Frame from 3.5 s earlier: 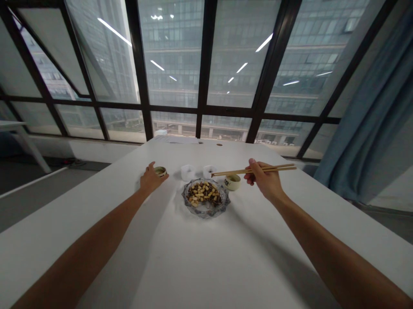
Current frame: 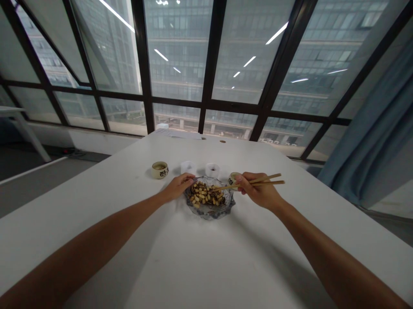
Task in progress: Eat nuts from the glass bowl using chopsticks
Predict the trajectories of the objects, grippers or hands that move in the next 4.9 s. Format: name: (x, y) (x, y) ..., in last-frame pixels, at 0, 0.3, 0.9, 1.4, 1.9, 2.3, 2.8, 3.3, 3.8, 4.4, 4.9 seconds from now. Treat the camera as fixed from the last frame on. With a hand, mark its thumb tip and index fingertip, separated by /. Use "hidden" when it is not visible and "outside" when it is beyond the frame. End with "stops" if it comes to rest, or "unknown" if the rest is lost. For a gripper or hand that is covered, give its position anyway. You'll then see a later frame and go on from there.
pair of wooden chopsticks: (250, 183) (246, 185) (243, 187) (242, 186) (245, 182) (242, 183) (247, 179) (246, 179) (243, 183) (244, 185) (247, 182)
left hand: (195, 181)/(196, 179) (194, 181)/(195, 179) (194, 181)/(195, 179) (195, 181)/(196, 179) (188, 175)/(190, 170) (169, 169)/(164, 160) (168, 172)/(157, 161) stops
right hand: (236, 176)/(240, 190) (231, 179)/(237, 192) (227, 186)/(230, 193) (226, 181)/(233, 194) (234, 175)/(235, 187) (231, 176)/(233, 187) (239, 168)/(237, 181) (239, 168)/(235, 180) (229, 176)/(232, 189) (229, 180)/(234, 192) (234, 173)/(235, 185)

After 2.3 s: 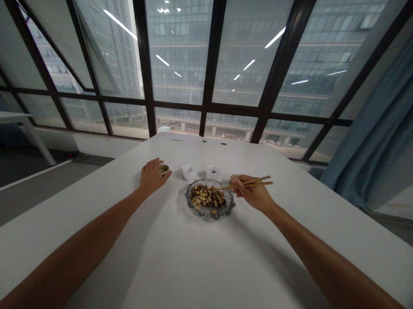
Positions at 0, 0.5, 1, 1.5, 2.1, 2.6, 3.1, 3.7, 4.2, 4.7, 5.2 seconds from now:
pair of wooden chopsticks: (242, 185) (247, 180) (246, 181) (243, 185) (244, 186) (246, 183) (253, 175) (261, 171) (264, 172) (248, 178) (253, 183)
left hand: (170, 171)/(165, 162) (169, 174)/(159, 164) (170, 176)/(161, 164) (170, 175)/(161, 164) (170, 175)/(161, 164) (170, 176)/(162, 164) (169, 173)/(160, 165) (189, 175)/(192, 159) (211, 173)/(210, 159) (215, 178)/(221, 161) (212, 170)/(211, 162)
right hand: (231, 178)/(234, 189) (238, 170)/(238, 183) (238, 170)/(236, 182) (229, 178)/(232, 190) (229, 182)/(234, 193) (234, 175)/(235, 187) (250, 162)/(244, 174) (261, 158)/(251, 170) (261, 160)/(253, 170) (241, 172)/(239, 178) (242, 169)/(241, 187)

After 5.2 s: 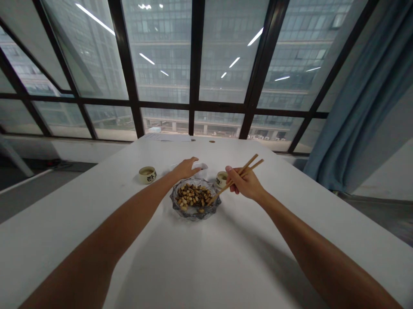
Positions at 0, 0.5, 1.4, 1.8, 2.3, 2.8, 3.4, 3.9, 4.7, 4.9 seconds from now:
pair of wooden chopsticks: (236, 179) (228, 178) (224, 181) (228, 179) (233, 174) (236, 175) (241, 171) (249, 167) (229, 165) (231, 173)
left hand: (200, 169)/(198, 161) (176, 178)/(175, 181) (177, 181)/(173, 188) (173, 178)/(170, 184) (159, 174)/(148, 166) (158, 177)/(146, 166) (158, 176)/(145, 167) (201, 170)/(197, 157) (200, 174)/(201, 159) (196, 173)/(195, 160)
right hand: (224, 166)/(226, 183) (217, 172)/(218, 182) (213, 174)/(214, 183) (219, 169)/(218, 179) (230, 161)/(226, 174) (229, 163)/(225, 175) (235, 158)/(230, 170) (244, 154)/(237, 166) (222, 157)/(221, 166) (224, 160)/(219, 173)

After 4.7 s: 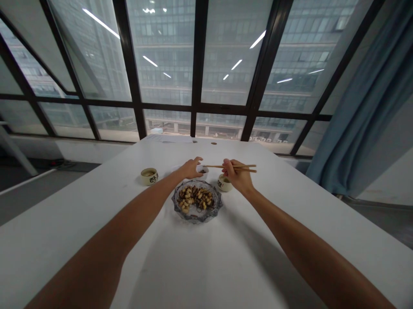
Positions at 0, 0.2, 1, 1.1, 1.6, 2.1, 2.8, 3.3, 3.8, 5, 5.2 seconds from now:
pair of wooden chopsticks: (230, 167) (233, 176) (231, 187) (233, 190) (229, 193) (228, 191) (232, 191) (233, 194) (209, 190) (222, 181) (228, 177)
right hand: (224, 159)/(223, 169) (226, 163)/(220, 176) (227, 176)/(222, 186) (227, 179)/(222, 188) (221, 183)/(219, 194) (219, 183)/(221, 195) (231, 181)/(228, 188) (231, 184)/(227, 192) (201, 183)/(201, 192) (214, 174)/(218, 184) (222, 167)/(223, 177)

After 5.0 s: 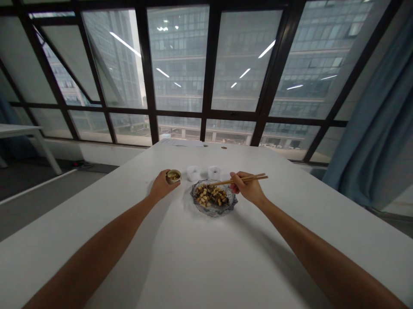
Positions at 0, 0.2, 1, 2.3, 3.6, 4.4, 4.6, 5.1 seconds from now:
pair of wooden chopsticks: (237, 180) (243, 177) (246, 176) (252, 175) (248, 171) (249, 179) (255, 179) (244, 185)
left hand: (178, 183)/(171, 171) (178, 182)/(171, 172) (177, 180)/(170, 172) (192, 178)/(197, 162) (215, 179)/(217, 162) (188, 178)/(187, 170) (181, 179)/(179, 169) (178, 178)/(172, 168)
right hand: (230, 173)/(232, 183) (237, 167)/(237, 177) (245, 166)/(243, 176) (245, 167)/(246, 177) (239, 162)/(239, 173) (240, 170)/(240, 182) (242, 172)/(241, 185) (233, 174)/(238, 189)

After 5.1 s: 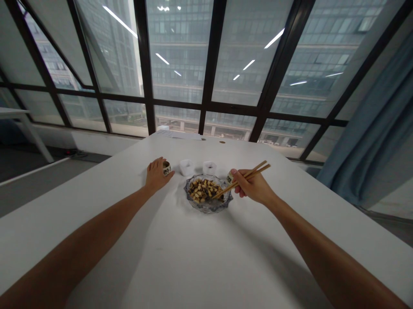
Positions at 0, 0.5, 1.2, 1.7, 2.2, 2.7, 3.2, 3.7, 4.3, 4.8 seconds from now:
pair of wooden chopsticks: (240, 181) (240, 182) (243, 182) (240, 185) (250, 172) (257, 167) (277, 162) (276, 164) (276, 164) (237, 164)
left hand: (172, 172)/(167, 160) (172, 172)/(167, 160) (172, 172)/(167, 161) (172, 172)/(167, 161) (170, 171)/(163, 159) (173, 172)/(164, 157) (230, 180)/(225, 162) (233, 187)/(237, 173) (222, 171)/(222, 161) (191, 172)/(195, 154)
right hand: (230, 169)/(234, 185) (225, 177)/(234, 188) (226, 177)/(235, 187) (225, 182)/(235, 193) (239, 162)/(243, 175) (247, 156)/(249, 170) (263, 152)/(266, 166) (263, 154)/(266, 168) (264, 152)/(266, 167) (229, 152)/(229, 166)

